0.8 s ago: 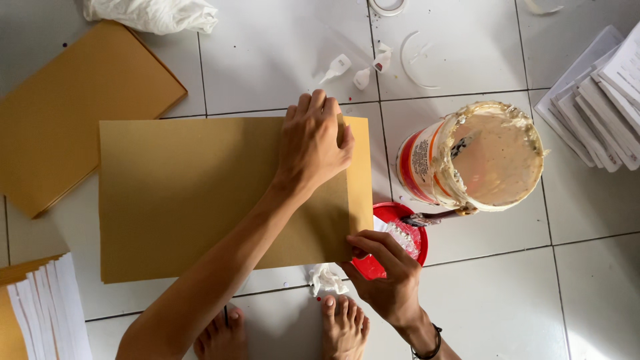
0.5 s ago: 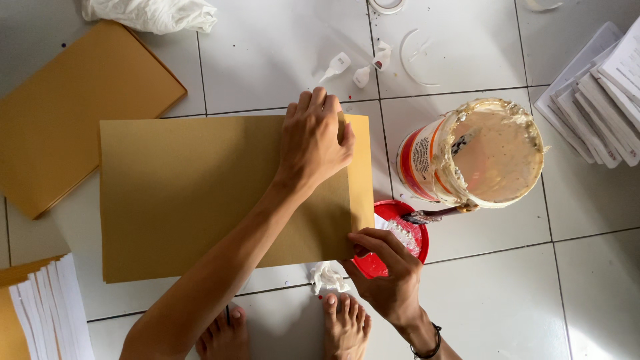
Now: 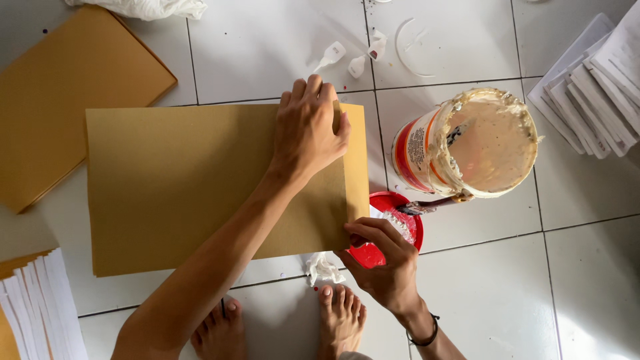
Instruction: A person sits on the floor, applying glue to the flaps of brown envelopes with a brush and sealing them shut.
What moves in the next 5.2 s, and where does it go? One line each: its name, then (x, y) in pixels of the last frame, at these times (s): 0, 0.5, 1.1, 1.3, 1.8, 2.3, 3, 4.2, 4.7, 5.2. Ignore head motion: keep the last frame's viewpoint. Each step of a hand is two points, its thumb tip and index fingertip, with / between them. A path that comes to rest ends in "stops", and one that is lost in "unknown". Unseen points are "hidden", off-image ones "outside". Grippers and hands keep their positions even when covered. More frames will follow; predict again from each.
white glue bucket with red and orange label: (468, 144) (468, 144) (468, 144) (479, 148) (496, 163) (566, 187) (566, 194) stops
paintbrush with dark handle: (426, 206) (426, 206) (426, 206) (426, 206) (426, 206) (426, 206) (423, 174) (408, 263) (409, 262) (482, 266)
red plastic lid with glue: (390, 227) (390, 227) (390, 227) (390, 227) (390, 227) (390, 227) (390, 227) (390, 227) (392, 238) (459, 235)
left hand: (342, 120)/(330, 114) (344, 123)/(330, 115) (351, 117)/(332, 111) (351, 117)/(333, 111) (350, 112)/(332, 110) (351, 110)/(334, 108) (346, 111)/(330, 110) (340, 112)/(327, 111) (339, 118)/(327, 114) (339, 112)/(329, 113)
right hand: (339, 254)/(349, 232) (473, 224)/(495, 207) (474, 199)/(484, 192) (478, 204)/(487, 197) (502, 221)/(511, 218) (331, 293)/(331, 281) (419, 160)/(432, 168) (420, 260)/(420, 253) (424, 257)/(419, 256) (499, 265)/(490, 260)

